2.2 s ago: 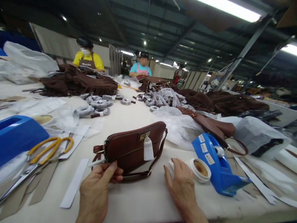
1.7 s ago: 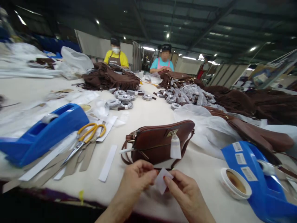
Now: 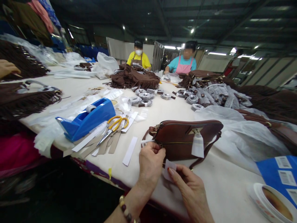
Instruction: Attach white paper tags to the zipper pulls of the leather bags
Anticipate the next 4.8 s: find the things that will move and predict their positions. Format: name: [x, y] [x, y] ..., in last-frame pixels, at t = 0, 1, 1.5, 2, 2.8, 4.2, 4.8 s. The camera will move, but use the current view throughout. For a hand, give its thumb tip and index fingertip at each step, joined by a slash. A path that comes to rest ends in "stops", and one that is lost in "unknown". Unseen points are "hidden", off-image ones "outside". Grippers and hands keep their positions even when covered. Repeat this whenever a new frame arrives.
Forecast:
brown leather shoulder bag: [185, 140] [184, 139] [183, 138] [184, 138] [182, 136] stops
small white paper tag: [170, 170] [163, 161] [163, 153] [166, 150] [162, 150] stops
right hand: [170, 170]/[167, 170] [163, 158]/[162, 161] [164, 150]/[161, 149] [165, 145]/[163, 146] [166, 151]/[165, 146] [163, 150]/[164, 149] [161, 146]/[163, 149]

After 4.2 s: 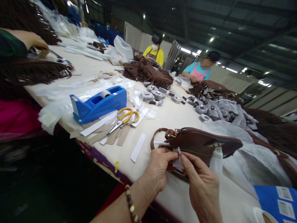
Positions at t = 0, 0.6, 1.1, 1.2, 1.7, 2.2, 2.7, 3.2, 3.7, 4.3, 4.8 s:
brown leather shoulder bag: [203, 147] [201, 146] [200, 145] [200, 145] [200, 145] [200, 145] [200, 147] [199, 146] [199, 145] [197, 143] [200, 147]
left hand: [180, 154]/[178, 154] [178, 154]/[177, 157] [176, 155]/[177, 156] [176, 155]/[176, 156] [177, 159]/[176, 156] [178, 165]/[179, 155] [177, 156]/[178, 156] [180, 154]/[177, 155] [177, 158]/[177, 156] [180, 157]/[176, 155] [177, 157]/[176, 156]
right hand: [182, 156]/[179, 155] [179, 152]/[178, 154] [178, 150]/[177, 154] [178, 151]/[177, 155] [178, 151]/[177, 154] [177, 150]/[177, 154] [178, 153]/[179, 157] [177, 154]/[177, 159] [175, 151]/[176, 160] [172, 149]/[178, 157] [176, 153]/[174, 155]

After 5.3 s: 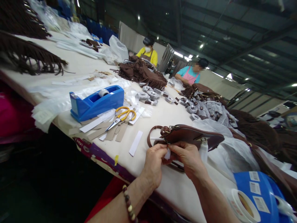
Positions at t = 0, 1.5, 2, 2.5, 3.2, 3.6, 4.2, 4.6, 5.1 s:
brown leather shoulder bag: [190, 141] hidden [181, 141] [194, 143] [193, 140] [194, 140] [195, 140] [195, 142] [196, 145]
small white paper tag: [168, 154] hidden [166, 148] [169, 148] [167, 146] [168, 146] [170, 147] [169, 148] [171, 151]
piece of clear tape: hidden hidden outside [177, 164] [168, 146] hidden hidden hidden hidden
right hand: [168, 145]/[170, 148] outside outside [179, 165]/[174, 171] [171, 143]/[171, 151] [172, 143]/[171, 151] [179, 146]/[172, 147] [175, 145]/[178, 147] [167, 148]/[172, 152]

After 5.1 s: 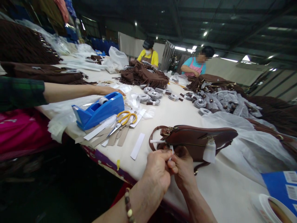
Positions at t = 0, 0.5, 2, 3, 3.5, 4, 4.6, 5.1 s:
brown leather shoulder bag: [199, 144] [196, 140] [193, 138] [198, 145] [198, 142] [197, 143] [191, 139] [204, 141]
left hand: [172, 152]/[171, 151] [172, 150]/[171, 146] [168, 151]/[171, 146] [171, 156]/[170, 153] [171, 152]/[169, 152] [174, 155]/[171, 159] [179, 130]/[172, 132] [228, 147]/[212, 156]
right hand: [168, 149]/[174, 153] [175, 148]/[174, 148] [167, 146]/[168, 148] [171, 149]/[172, 153] [173, 152]/[171, 150] [171, 148]/[165, 156] [185, 155]/[183, 145] [205, 146]/[199, 134]

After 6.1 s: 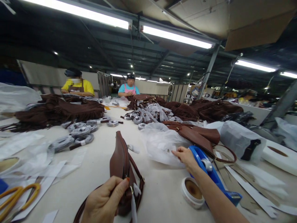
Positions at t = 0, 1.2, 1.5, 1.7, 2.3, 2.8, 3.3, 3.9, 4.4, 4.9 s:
brown leather shoulder bag: [122, 168] [117, 167] [114, 170] [114, 167] [113, 172] stops
small white paper tag: hidden hidden [172, 159] [151, 179] [176, 153] [172, 150] [174, 156] [157, 176] [126, 215] [127, 211]
left hand: [130, 178]/[129, 194] [127, 180]/[128, 196] [127, 181]/[127, 196] [125, 180]/[127, 190] [123, 183]/[124, 194] [123, 181]/[124, 194] [123, 183]/[124, 195] [123, 184]/[123, 192] [124, 191]/[123, 194] [127, 190]/[124, 194]
right hand: [172, 149]/[172, 151] [174, 151]/[176, 153] [170, 153]/[168, 156] [156, 174]/[156, 179] [174, 150]/[176, 151] [173, 147]/[173, 150] [174, 149]/[175, 152] [158, 172]/[160, 176] [120, 211]/[132, 217] [121, 205]/[133, 214]

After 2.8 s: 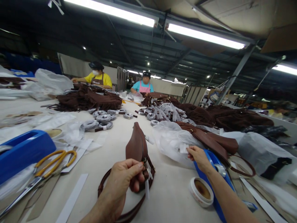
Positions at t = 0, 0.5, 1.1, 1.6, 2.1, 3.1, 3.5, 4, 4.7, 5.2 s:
brown leather shoulder bag: [137, 152] [137, 151] [136, 150] [137, 150] [138, 150] [136, 150] [136, 146] [138, 145] [141, 146] [142, 145]
small white paper tag: [184, 149] [185, 155] [172, 165] [146, 187] [147, 184] [147, 181] [151, 168] [150, 165] [151, 167] [151, 167]
left hand: [146, 161]/[145, 171] [145, 162]/[145, 172] [145, 163]/[144, 169] [147, 168]/[145, 170] [149, 167]/[146, 171] [146, 163]/[143, 169] [144, 163]/[145, 169] [149, 163]/[145, 171] [150, 162]/[149, 169] [154, 155]/[148, 165]
right hand: [185, 146]/[185, 149] [186, 148]/[187, 151] [173, 162]/[174, 166] [143, 182]/[150, 190] [143, 178]/[151, 188] [144, 172]/[152, 184] [148, 161]/[149, 170] [150, 156]/[151, 168] [150, 159]/[148, 167] [152, 157]/[148, 165]

